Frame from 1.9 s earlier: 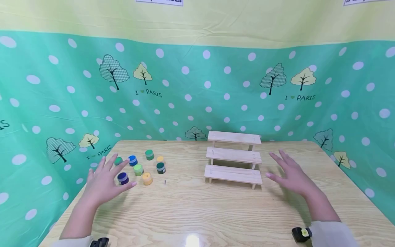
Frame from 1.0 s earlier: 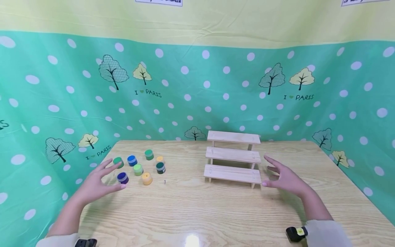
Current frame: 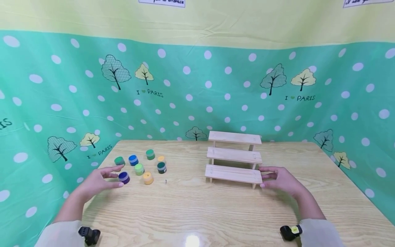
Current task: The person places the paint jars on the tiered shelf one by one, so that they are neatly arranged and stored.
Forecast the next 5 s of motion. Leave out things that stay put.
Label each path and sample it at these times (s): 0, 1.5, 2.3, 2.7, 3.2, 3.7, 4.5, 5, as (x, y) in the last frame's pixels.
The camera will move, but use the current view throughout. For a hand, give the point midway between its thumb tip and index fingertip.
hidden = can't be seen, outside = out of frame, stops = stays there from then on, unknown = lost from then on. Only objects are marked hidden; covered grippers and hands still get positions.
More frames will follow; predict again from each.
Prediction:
purple paint jar: (124, 178) (128, 174) (146, 168) (155, 167) (166, 165) (176, 163) (194, 158) (202, 154)
left hand: (119, 175) (125, 174) (143, 168) (153, 167) (163, 165) (174, 163) (192, 157) (200, 154)

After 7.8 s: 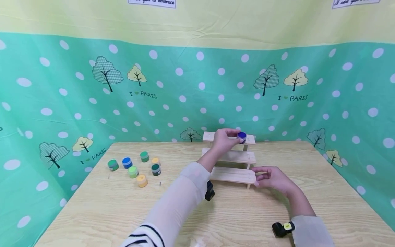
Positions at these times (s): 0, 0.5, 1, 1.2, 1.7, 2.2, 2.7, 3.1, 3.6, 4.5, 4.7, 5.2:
left hand: (241, 136) (242, 135) (241, 134) (239, 134) (233, 136) (232, 143) (228, 149) (220, 153) (208, 155) (186, 163) (180, 164) (162, 165)

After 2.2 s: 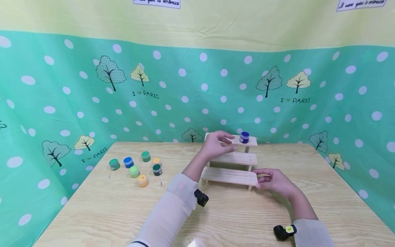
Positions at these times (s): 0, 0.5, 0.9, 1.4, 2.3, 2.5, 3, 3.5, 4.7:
left hand: (234, 144) (230, 150) (222, 154) (210, 156) (188, 163) (182, 164) (164, 165) (149, 167) (138, 180)

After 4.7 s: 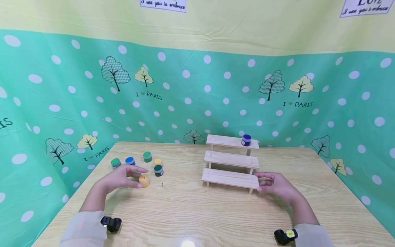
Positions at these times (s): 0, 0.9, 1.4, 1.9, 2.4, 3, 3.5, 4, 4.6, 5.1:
orange-yellow paint jar: (144, 180) (147, 182) (150, 178) (157, 170) (163, 165) (171, 160) (182, 156) (195, 153) (212, 149) (218, 141)
left hand: (141, 179) (144, 182) (147, 178) (153, 170) (161, 165) (168, 159) (180, 156) (193, 154) (210, 149) (218, 142)

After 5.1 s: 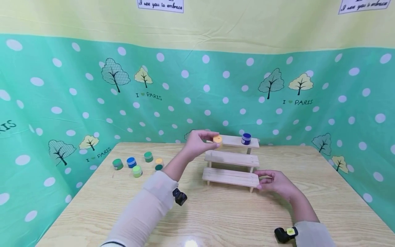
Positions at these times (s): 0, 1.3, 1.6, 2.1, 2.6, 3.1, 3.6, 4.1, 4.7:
orange-yellow paint jar: (217, 141) (230, 138) stops
left hand: (218, 141) (230, 137) (229, 137) (229, 136) (228, 135) (223, 136) (218, 138) (212, 147) (205, 156)

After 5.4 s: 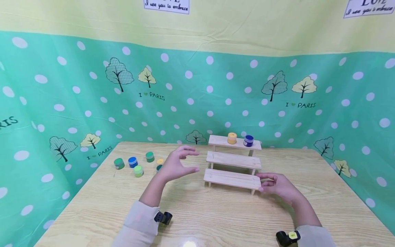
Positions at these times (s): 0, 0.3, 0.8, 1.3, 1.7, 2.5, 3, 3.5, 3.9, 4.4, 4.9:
left hand: (196, 163) (189, 162) (175, 162) (159, 162) (150, 162) (137, 165) (138, 166) (136, 171) (136, 171) (139, 168) (143, 165)

